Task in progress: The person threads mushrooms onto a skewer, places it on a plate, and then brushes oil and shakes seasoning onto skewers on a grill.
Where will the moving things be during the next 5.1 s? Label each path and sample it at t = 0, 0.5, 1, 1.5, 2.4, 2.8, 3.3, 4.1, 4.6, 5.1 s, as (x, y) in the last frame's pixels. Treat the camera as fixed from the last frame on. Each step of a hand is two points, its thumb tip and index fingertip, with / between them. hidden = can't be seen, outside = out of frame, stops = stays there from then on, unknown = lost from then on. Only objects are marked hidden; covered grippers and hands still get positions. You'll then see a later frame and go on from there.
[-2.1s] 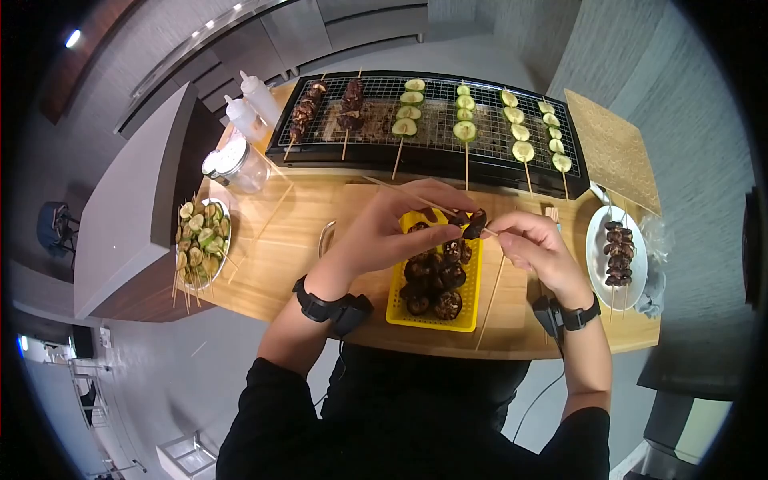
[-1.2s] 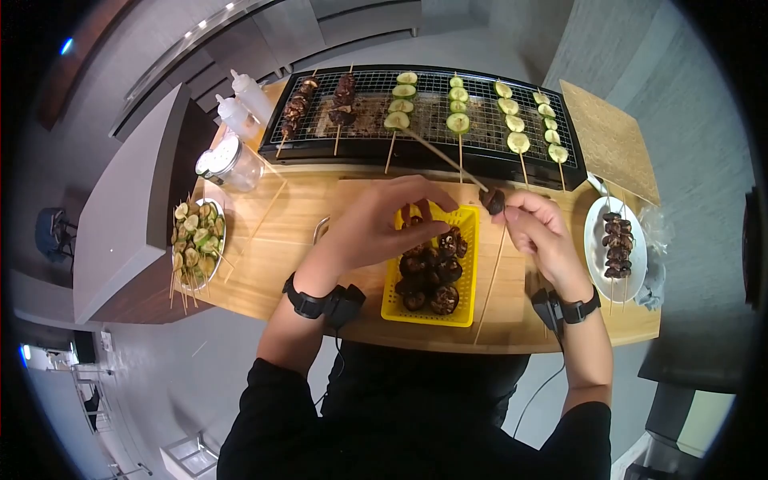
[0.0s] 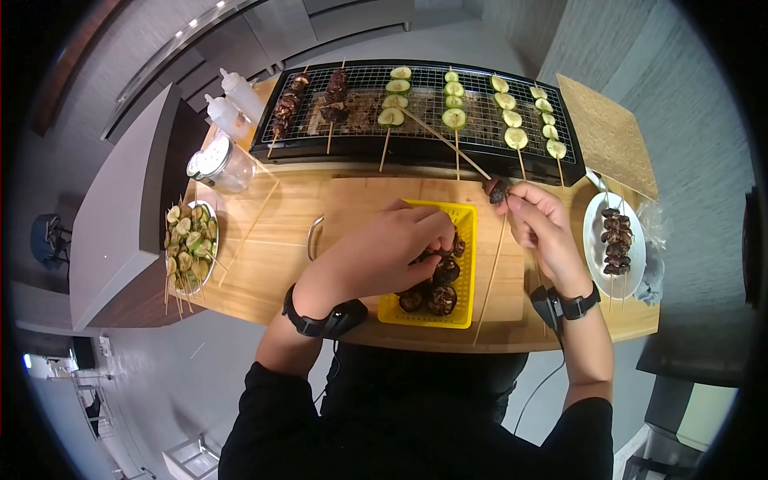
wooden skewer with mushrooms: (463, 157) (464, 156) (465, 155) (464, 157) (445, 171) (447, 171) (446, 170) (445, 174) (445, 179) (434, 199)
small dark mushroom: hidden hidden (445, 231) (379, 153) (362, 141) (364, 140) (369, 135) (399, 155) (405, 168) (453, 208)
left hand: (435, 263)/(438, 248) (431, 267)/(440, 248) (439, 242)/(441, 215) (355, 142)/(372, 126) (337, 136)/(353, 118) (341, 138)/(351, 119) (355, 142)/(360, 123) (384, 159)/(376, 121) (395, 173)/(389, 125) (450, 223)/(450, 168)

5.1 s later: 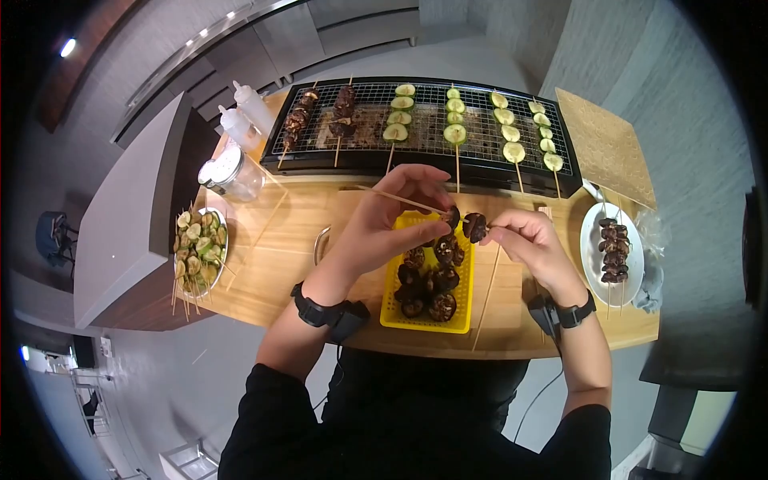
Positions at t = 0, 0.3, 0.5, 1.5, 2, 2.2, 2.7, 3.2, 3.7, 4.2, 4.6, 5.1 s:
wooden skewer with mushrooms: (434, 210) (433, 211) (442, 196) (449, 181) (451, 178) (450, 179) (446, 180) (445, 181) (445, 182) (446, 182) (447, 183) (464, 178)
small dark mushroom: (451, 217) (455, 224) (464, 212) (468, 203) (470, 202) (469, 202) (466, 203) (465, 202) (463, 201) (465, 201) (466, 204) (473, 196)
large mushroom with pale underside: (442, 307) (442, 307) (442, 307) (433, 298) (396, 170) (382, 150) (375, 136) (373, 139) (379, 142) (425, 166) (458, 186) (465, 178)
left hand: (448, 231)/(448, 180) (450, 243)/(452, 190) (446, 248)/(449, 205) (437, 310)/(443, 295) (403, 184)/(394, 165) (380, 166)/(375, 147) (364, 159)/(359, 139) (369, 164)/(361, 143) (377, 170)/(370, 156) (410, 188)/(414, 177) (433, 213)/(444, 200) (443, 262)/(447, 250)
right hand: (494, 234)/(485, 241) (494, 236)/(485, 242) (501, 225)/(492, 233) (505, 217)/(495, 227) (507, 217)/(498, 227) unknown

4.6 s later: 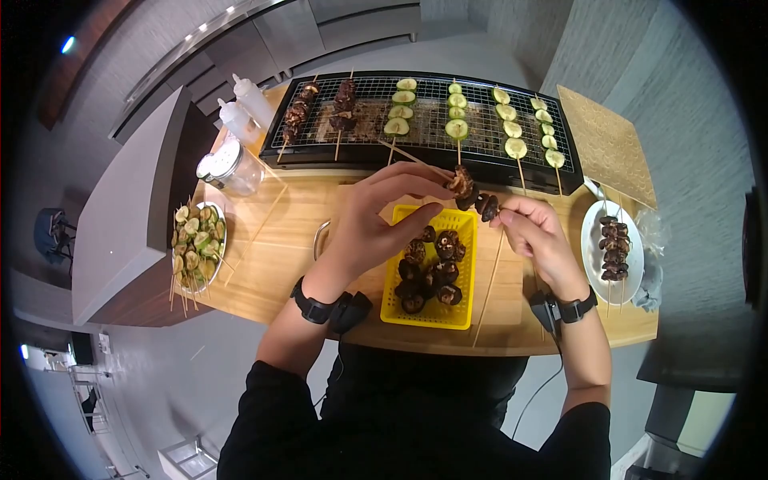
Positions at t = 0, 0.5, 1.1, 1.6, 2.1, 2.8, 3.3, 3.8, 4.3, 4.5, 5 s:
wooden skewer with mushrooms: (449, 178) (466, 173) (463, 175) (464, 175) (461, 174) (457, 173) (445, 182) stops
dark brown mushroom: (449, 294) (449, 294) (449, 294) (449, 294) (443, 296) (385, 145) (377, 137) (378, 140) (378, 138) (380, 138) (410, 157)
left hand: (436, 208)/(447, 195) (445, 257)/(449, 246) (445, 304)/(449, 288) (446, 305)/(449, 288) (444, 303)/(445, 291) (368, 149)/(377, 134) (362, 147)/(368, 130) (364, 148)/(369, 132) (355, 147)/(361, 131) (359, 149)/(362, 130) (397, 170)/(387, 123)

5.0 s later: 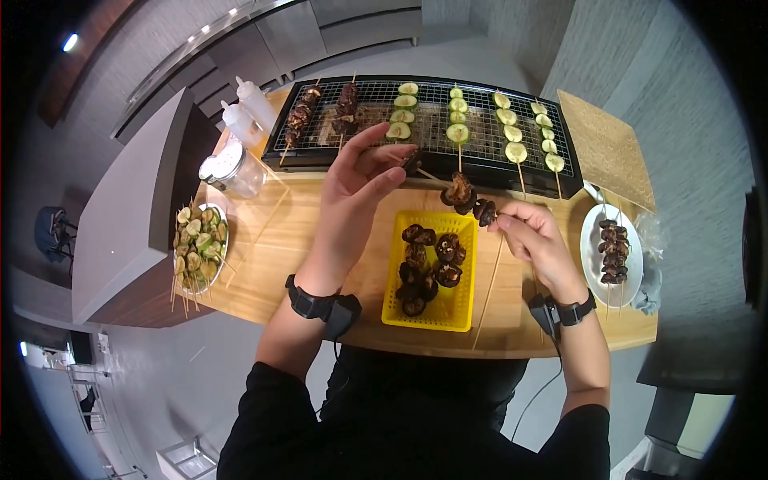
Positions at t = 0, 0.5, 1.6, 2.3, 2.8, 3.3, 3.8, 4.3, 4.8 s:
wooden skewer with mushrooms: (449, 186) (446, 199) hidden (471, 170) (452, 183) (443, 192) (438, 194) (442, 189) (443, 189)
small dark mushroom: (466, 204) (465, 212) hidden (483, 194) (471, 203) (466, 207) (458, 210) (461, 204) (461, 204)
large mushroom with pale underside: (457, 190) (457, 205) hidden (482, 179) (465, 192) (456, 200) (449, 202) (453, 196) (454, 196)
dark brown mushroom: (412, 161) (446, 198) hidden (471, 170) (455, 184) (445, 192) (438, 196) (442, 189) (443, 189)
round dark mushroom: (448, 275) (448, 275) (447, 277) (408, 170) (374, 152) (371, 169) (368, 161) (368, 156) (369, 152)
left hand: (399, 174)/(389, 127) (437, 212)/(427, 148) (447, 288)/(453, 269) (398, 175)/(393, 145) (349, 151)/(371, 127) (362, 150)/(367, 147) (356, 146)/(369, 142) (354, 162)/(379, 125) (355, 160)/(373, 121)

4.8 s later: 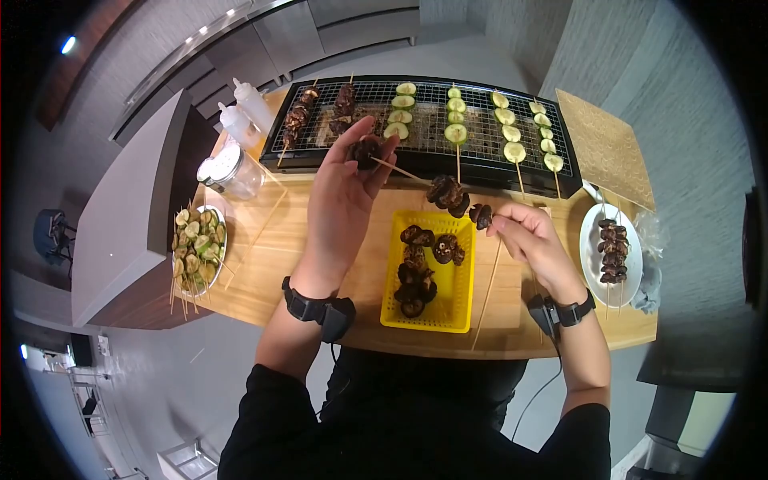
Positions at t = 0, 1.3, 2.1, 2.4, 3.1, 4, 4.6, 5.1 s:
wooden skewer with mushrooms: (442, 190) (444, 187) (443, 193) (444, 195) (467, 168) (472, 162) (463, 163) (454, 173)
small dark mushroom: (460, 205) (465, 200) (462, 206) (461, 208) (481, 190) (481, 187) (476, 192) (469, 199)
large mushroom with pale underside: (452, 197) (455, 192) (452, 199) (452, 201) (476, 176) (477, 165) (473, 170) (465, 179)
dark brown mushroom: (442, 190) (444, 186) (441, 193) (442, 194) (465, 165) (466, 155) (461, 162) (452, 172)
round dark mushroom: (366, 154) (378, 147) (412, 173) (429, 183) (452, 152) (455, 141) (449, 150) (440, 162)
small mushroom with pale stem: (458, 256) (458, 256) (458, 256) (458, 256) (458, 256) (421, 198) (388, 153) (383, 144)
left hand: (352, 162)/(371, 123) (374, 164)/(366, 129) (406, 180)/(402, 160) (420, 195)/(415, 168) (445, 244)/(450, 217) (459, 270)/(457, 255) (387, 166)/(384, 137) (367, 155)/(371, 125)
right hand: (496, 221)/(489, 233) (500, 218)/(493, 230) (498, 223)/(491, 233) (498, 224)/(492, 233) (515, 208)/(507, 221) (516, 204)/(501, 212) (510, 210)/(496, 215) (504, 217)/(491, 221)

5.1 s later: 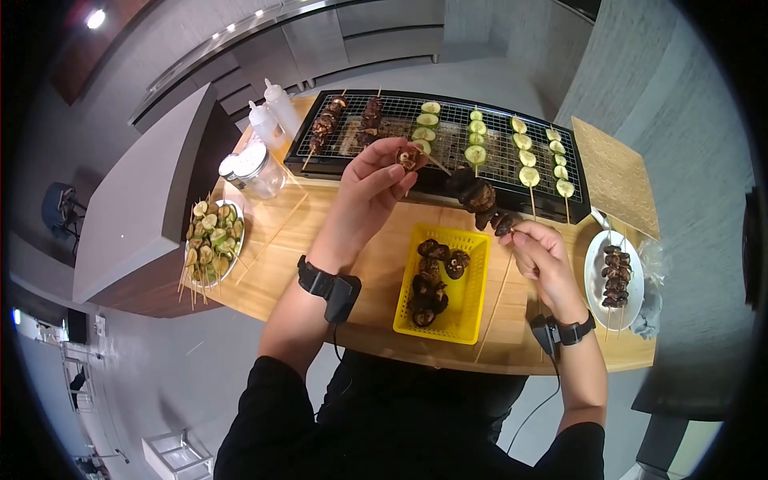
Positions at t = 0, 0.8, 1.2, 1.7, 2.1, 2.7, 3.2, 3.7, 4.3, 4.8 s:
wooden skewer with mushrooms: (473, 192) (467, 197) (467, 198) (469, 198) (470, 199) (467, 202) (470, 206) stops
large mushroom with pale underside: (482, 198) (478, 204) (478, 203) (479, 203) (479, 204) (476, 207) (477, 211) stops
dark brown mushroom: (472, 191) (467, 197) (467, 197) (468, 197) (468, 197) (466, 200) (467, 204) stops
round dark mushroom: (461, 180) (455, 185) (456, 185) (457, 185) (457, 185) (455, 187) (454, 190) stops
small mushroom with pale stem: (410, 158) (407, 155) (410, 155) (410, 158) (421, 166) (441, 182) (442, 186) (439, 190) stops
left hand: (395, 168)/(401, 140) (393, 160)/(402, 129) (398, 168)/(399, 129) (407, 176)/(403, 132) (416, 186)/(418, 141) (434, 197)/(436, 156) (435, 198)/(439, 160) (430, 188)/(438, 174) (435, 193)/(440, 185) (433, 190)/(442, 181)

